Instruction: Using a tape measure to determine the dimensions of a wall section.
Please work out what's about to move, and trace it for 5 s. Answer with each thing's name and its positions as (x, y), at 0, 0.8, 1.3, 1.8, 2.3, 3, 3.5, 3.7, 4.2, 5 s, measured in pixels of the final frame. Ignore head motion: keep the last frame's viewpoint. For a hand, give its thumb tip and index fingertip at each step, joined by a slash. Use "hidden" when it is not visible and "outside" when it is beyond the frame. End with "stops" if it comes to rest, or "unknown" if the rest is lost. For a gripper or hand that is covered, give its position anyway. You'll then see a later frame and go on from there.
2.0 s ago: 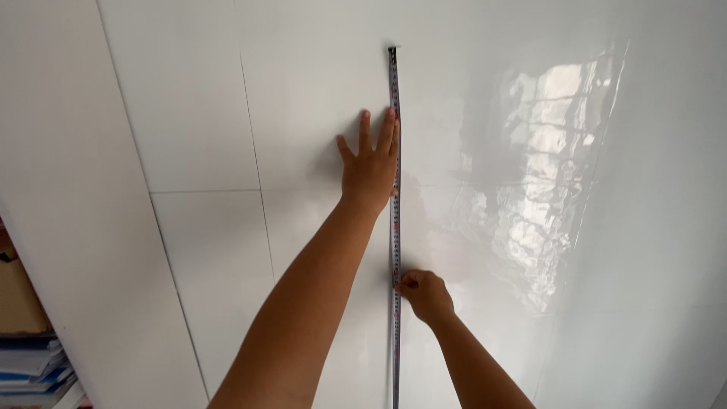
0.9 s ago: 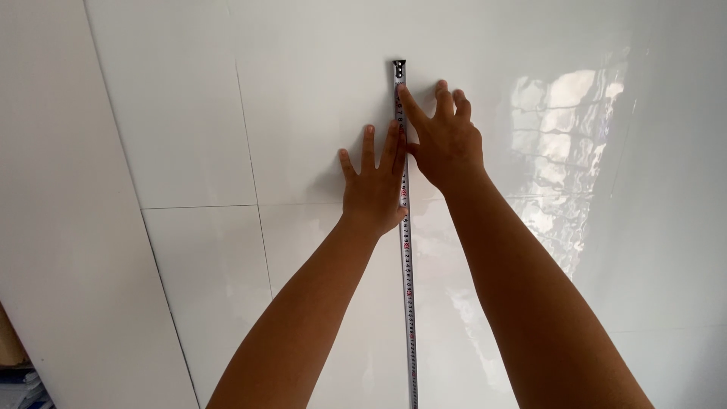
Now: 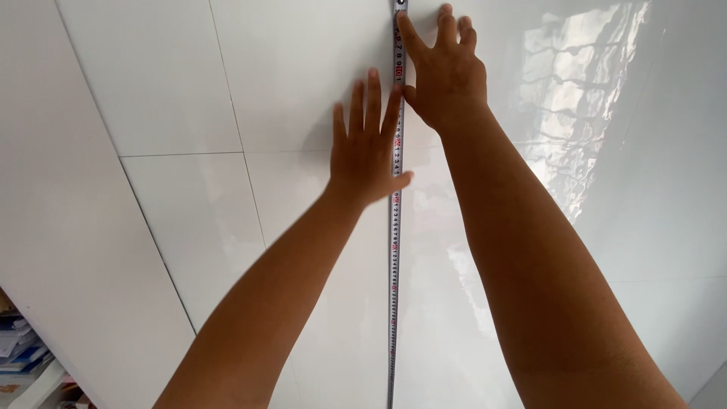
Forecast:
green tape measure: (396, 210) (397, 214) (398, 237) (459, 290) (590, 357) outside outside outside (678, 405) (460, 299)
left hand: (407, 172)/(395, 86) (403, 180)/(378, 183) (397, 169)/(391, 166) (497, 136)/(494, 124) (605, 160)/(591, 152) outside unknown
right hand: (410, 89)/(403, 14) (409, 90)/(400, 14) (435, 162)/(467, 118) (440, 350)/(434, 352) outside outside outside outside outside (452, 316)/(451, 320)

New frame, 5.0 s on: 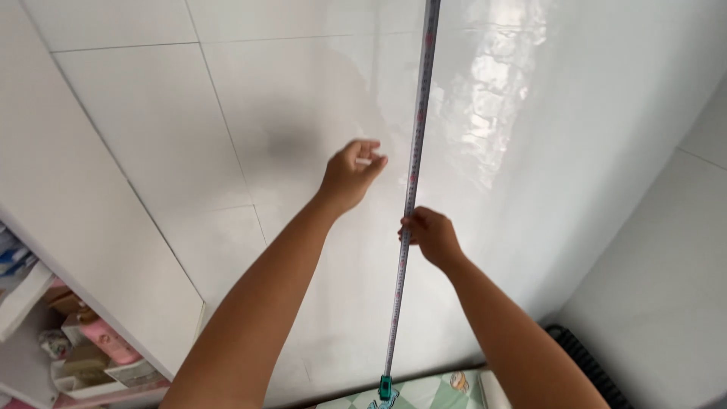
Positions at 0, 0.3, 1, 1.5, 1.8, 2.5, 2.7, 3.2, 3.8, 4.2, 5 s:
green tape measure: (410, 204) (391, 198) (396, 168) (394, 183) (399, 176) (405, 190) (397, 187) (416, 192) (422, 188) (428, 189) (428, 187)
left hand: (384, 159)/(375, 146) (393, 205)/(383, 192) (399, 177)/(398, 177) (396, 139)/(392, 145) (410, 93)/(406, 100) (408, 280)/(387, 255) (392, 347)/(392, 318) (307, 305)/(320, 296) (323, 288)/(320, 285) (325, 295)/(328, 288) (329, 292)/(326, 298)
right hand: (404, 218)/(403, 223) (383, 168)/(386, 172) (391, 113)/(391, 127) (418, 84)/(395, 108) (388, 198)/(388, 200) (399, 149)/(400, 159) (400, 153)/(402, 163) (440, 157)/(439, 165) (454, 148)/(453, 156) (461, 150)/(457, 158) (453, 154)/(449, 163)

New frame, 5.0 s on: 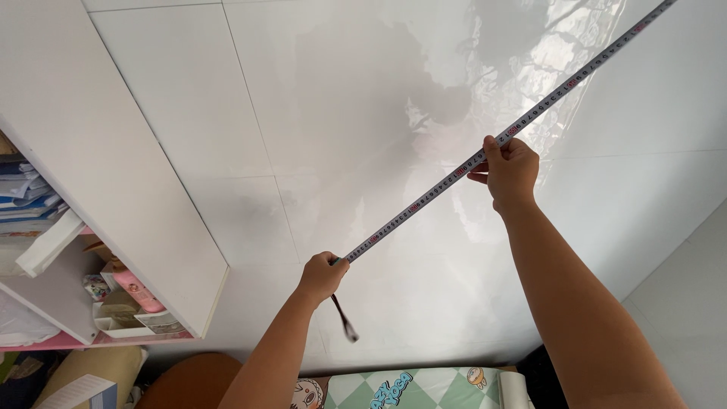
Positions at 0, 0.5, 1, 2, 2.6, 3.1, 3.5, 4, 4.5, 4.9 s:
green tape measure: (460, 173) (473, 158) (484, 152) (505, 204) (466, 272) (365, 252) (424, 256) (402, 254) (359, 241) (354, 228)
left hand: (345, 266)/(342, 270) (385, 238)/(387, 251) (416, 226)/(413, 231) (387, 334)/(388, 344) (340, 351)/(340, 360) (333, 235)/(329, 248) (388, 209)/(389, 215) (346, 165)/(341, 172) (296, 154)/(280, 161) (269, 155)/(258, 163)
right hand: (492, 139)/(487, 148) (463, 161)/(463, 172) (419, 208)/(420, 220) (523, 183)/(515, 177) (507, 242)/(499, 248) (481, 314)/(451, 346) (438, 359)/(476, 338) (445, 391)/(448, 381) (447, 364)/(446, 371) (467, 350)/(466, 351)

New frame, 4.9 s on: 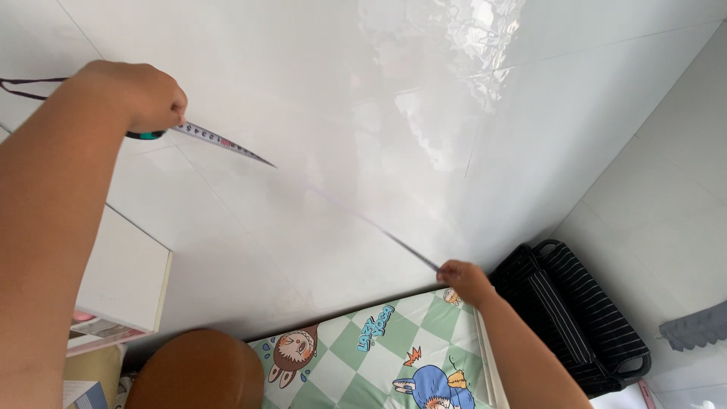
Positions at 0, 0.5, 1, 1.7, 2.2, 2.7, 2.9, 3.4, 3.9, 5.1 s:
green tape measure: (301, 182) (350, 175) (367, 135) (390, 163) (394, 158) (383, 157) (366, 153) (359, 167) (356, 197) (361, 213)
left hand: (175, 116)/(166, 127) (101, 132)/(98, 145) (126, 162)/(127, 176) (192, 168)/(167, 203) (347, 170)/(341, 176) (313, 168)/(317, 175) (258, 178)/(264, 185) (255, 198)/(261, 207) (302, 192)/(348, 199) (355, 211)/(361, 209)
right hand: (438, 278)/(437, 279) (470, 220)/(485, 218) (523, 181)/(529, 187) (555, 133)/(570, 142) (414, 147)/(423, 153) (393, 189)/(381, 123) (480, 112)/(522, 72) (493, 106)/(486, 119) (399, 109)/(397, 94) (365, 207)/(352, 202)

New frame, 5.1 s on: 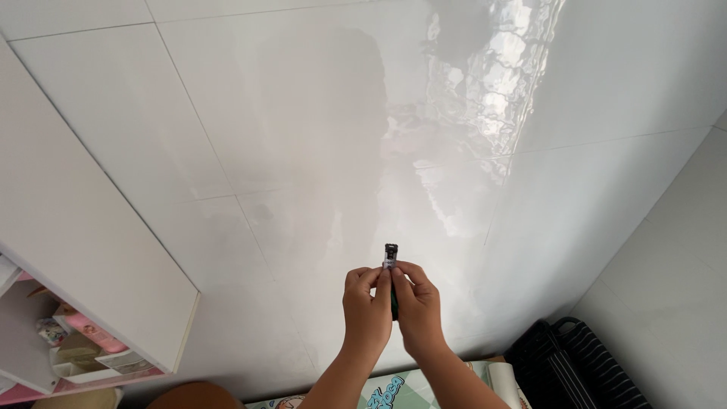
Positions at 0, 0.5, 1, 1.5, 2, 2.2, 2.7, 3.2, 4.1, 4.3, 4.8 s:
green tape measure: (392, 278) (395, 310) (377, 305) (366, 279) (344, 171) (350, 163) (339, 160) (338, 161) (348, 181) stops
left hand: (388, 276)/(392, 275) (367, 284)/(373, 297) (367, 284)/(365, 291) (331, 262)/(327, 267) (295, 155)/(295, 166) (324, 115)/(321, 122) (340, 110)/(333, 113) (333, 111)/(326, 115) (342, 97)/(325, 111) stops
right hand: (396, 273)/(384, 267) (397, 305)/(394, 309) (381, 294)/(376, 298) (363, 294)/(369, 264) (348, 185)/(348, 157) (337, 180)/(363, 157) (323, 169)/(339, 145) (325, 178)/(339, 150) (347, 249)/(361, 225) (350, 262)/(365, 237) (347, 256)/(367, 238)

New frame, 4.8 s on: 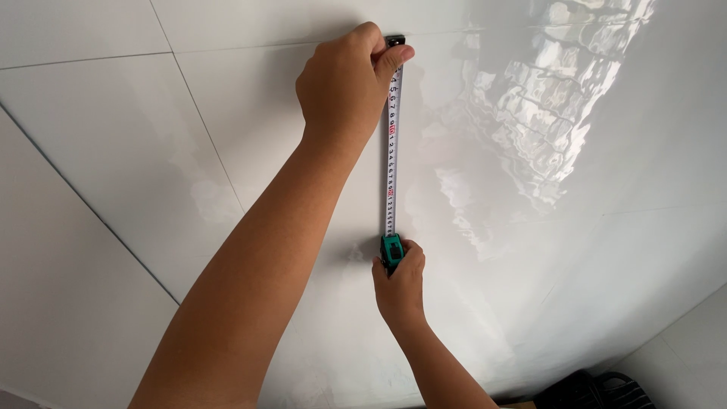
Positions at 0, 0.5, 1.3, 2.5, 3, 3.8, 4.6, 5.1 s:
green tape measure: (391, 170) (395, 165) (401, 157) (402, 156) (402, 184) (402, 230) stops
left hand: (407, 45)/(377, 68) (410, 43)/(380, 68) (408, 175)/(407, 156) (409, 201)/(420, 163) (411, 200)/(422, 162) stops
right hand: (376, 263)/(401, 242) (396, 249)/(400, 244) (398, 243)/(400, 241) (406, 238)/(407, 235) (399, 288)/(402, 282) (396, 334)/(401, 328) stops

